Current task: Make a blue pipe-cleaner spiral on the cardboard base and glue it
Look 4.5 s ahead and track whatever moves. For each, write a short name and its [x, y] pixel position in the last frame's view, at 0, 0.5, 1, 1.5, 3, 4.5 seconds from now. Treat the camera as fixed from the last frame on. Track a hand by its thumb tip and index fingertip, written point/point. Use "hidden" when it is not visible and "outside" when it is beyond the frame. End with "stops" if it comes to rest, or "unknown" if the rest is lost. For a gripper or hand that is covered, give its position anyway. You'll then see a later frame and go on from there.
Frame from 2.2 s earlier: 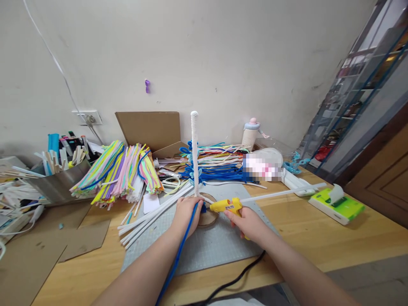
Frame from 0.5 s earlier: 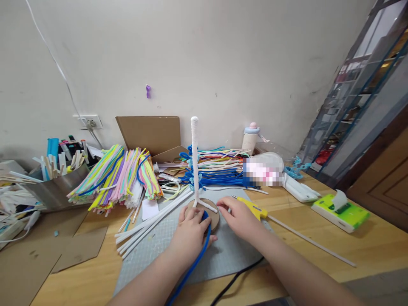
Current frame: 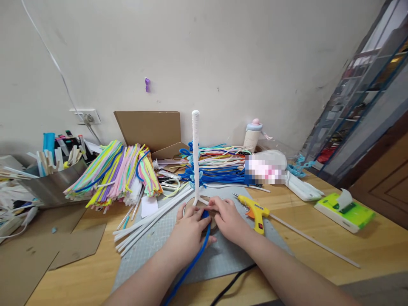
long blue pipe cleaner with coiled end: [199, 254] [192, 253] [178, 243] [178, 243] [178, 243] [177, 250]
left hand: [217, 241]/[215, 220] [208, 235]/[210, 228] [199, 220]/[205, 223] [197, 221]/[204, 223] [200, 216]/[204, 222] [199, 218]/[205, 223]
right hand: [221, 216]/[208, 208] [221, 219]/[208, 213] [220, 219]/[207, 214] [210, 219]/[200, 216] [209, 221]/[202, 224] [218, 221]/[209, 192]

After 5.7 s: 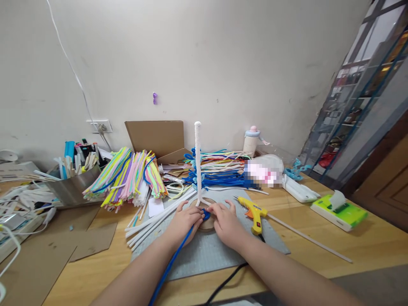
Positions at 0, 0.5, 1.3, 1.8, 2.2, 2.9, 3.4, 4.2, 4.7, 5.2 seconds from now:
yellow hot glue gun: [253, 210] [253, 210] [253, 210] [253, 210] [253, 210] [253, 210] [253, 210] [252, 209] [250, 205] [253, 172]
left hand: [202, 218]/[208, 221] [201, 218]/[209, 218] [195, 213]/[206, 215] [199, 216]/[206, 222] [198, 216]/[206, 222] [196, 217]/[207, 221] [197, 217]/[207, 221] [199, 217]/[206, 219] [199, 220]/[207, 221] [198, 223]/[203, 222]
right hand: [220, 220]/[209, 212] [221, 222]/[210, 214] [219, 222]/[210, 217] [217, 222]/[209, 219] [217, 219]/[209, 214] [216, 222]/[208, 221] [215, 218]/[204, 206] [249, 212]/[252, 224] [252, 214]/[253, 219] [245, 183]/[242, 184]

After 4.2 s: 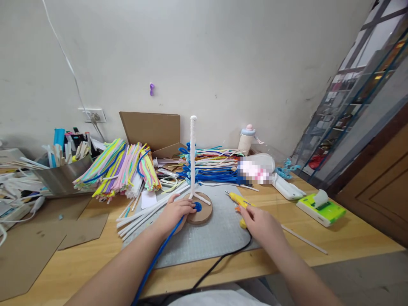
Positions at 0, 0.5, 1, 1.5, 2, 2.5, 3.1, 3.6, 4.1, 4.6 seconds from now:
yellow hot glue gun: [242, 203] [239, 199] [242, 168] [215, 195] [208, 199] [206, 198] [202, 197] [199, 194] stops
right hand: [238, 206]/[241, 217] [241, 208]/[241, 213] [235, 178]/[233, 179] [213, 204]/[219, 209] [206, 203]/[212, 209] [204, 204]/[211, 209] [200, 203]/[209, 208] [197, 201]/[210, 205] [199, 197]/[207, 201] [198, 199]/[207, 202]

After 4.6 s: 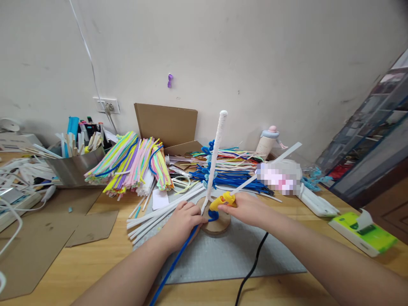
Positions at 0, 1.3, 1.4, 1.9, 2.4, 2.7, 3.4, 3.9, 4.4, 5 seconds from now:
yellow hot glue gun: [224, 201] [236, 208] [236, 209] [237, 214] [270, 217] stops
long blue pipe cleaner with coiled end: [184, 247] [184, 247] [184, 247] [182, 248] [185, 241] [184, 242] [196, 260] [255, 245] [244, 241] [244, 249]
left hand: [206, 224]/[210, 224] [206, 224]/[210, 224] [206, 224]/[210, 224] [206, 223]/[211, 224] [205, 221]/[210, 223] [204, 220]/[210, 223] [202, 225]/[204, 225] [206, 216]/[204, 221] [201, 211]/[203, 212] [200, 211]/[202, 208]
right hand: [219, 206]/[227, 210] [232, 213]/[243, 221] [232, 214]/[243, 223] [235, 216]/[240, 226] [266, 216]/[273, 234] [251, 217]/[253, 226] [202, 243]/[199, 248] [254, 229]/[252, 230] [227, 202]/[221, 198] [214, 214]/[212, 210]

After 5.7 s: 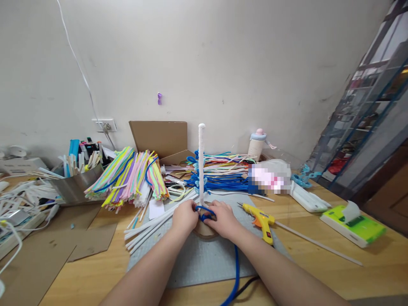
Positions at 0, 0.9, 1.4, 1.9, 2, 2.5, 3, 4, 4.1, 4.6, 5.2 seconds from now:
long blue pipe cleaner with coiled end: [237, 252] [237, 255] [237, 254] [239, 254] [236, 252] [245, 258] [249, 260] [242, 261] stops
left hand: [197, 212]/[197, 211] [198, 214]/[199, 213] [197, 215]/[202, 215] [202, 216]/[203, 216] [203, 217]/[203, 216] [203, 217]/[203, 216] [203, 217]/[203, 216] [194, 226]/[211, 219] [194, 227]/[210, 220] [199, 229]/[211, 222] [195, 206]/[194, 213]
right hand: [205, 221]/[205, 216] [205, 221]/[205, 216] [206, 221]/[205, 216] [207, 217]/[207, 215] [209, 210]/[208, 204] [214, 208]/[208, 209] [218, 215]/[211, 217] [217, 220]/[211, 223] stops

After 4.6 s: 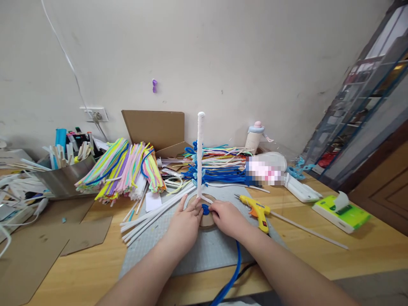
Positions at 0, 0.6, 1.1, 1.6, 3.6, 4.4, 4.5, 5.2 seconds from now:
long blue pipe cleaner with coiled end: [239, 252] [239, 252] [238, 252] [238, 254] [213, 252] stops
left hand: [197, 220]/[208, 213] [193, 197]/[192, 205] [212, 222]/[211, 207] [215, 225]/[211, 208] [223, 230]/[213, 209] stops
right hand: [214, 212]/[210, 216] [214, 213]/[209, 215] [215, 214]/[207, 213] [215, 214]/[212, 216] [264, 188]/[254, 194] [227, 193]/[230, 200] [225, 193]/[231, 200] [218, 205]/[217, 202]

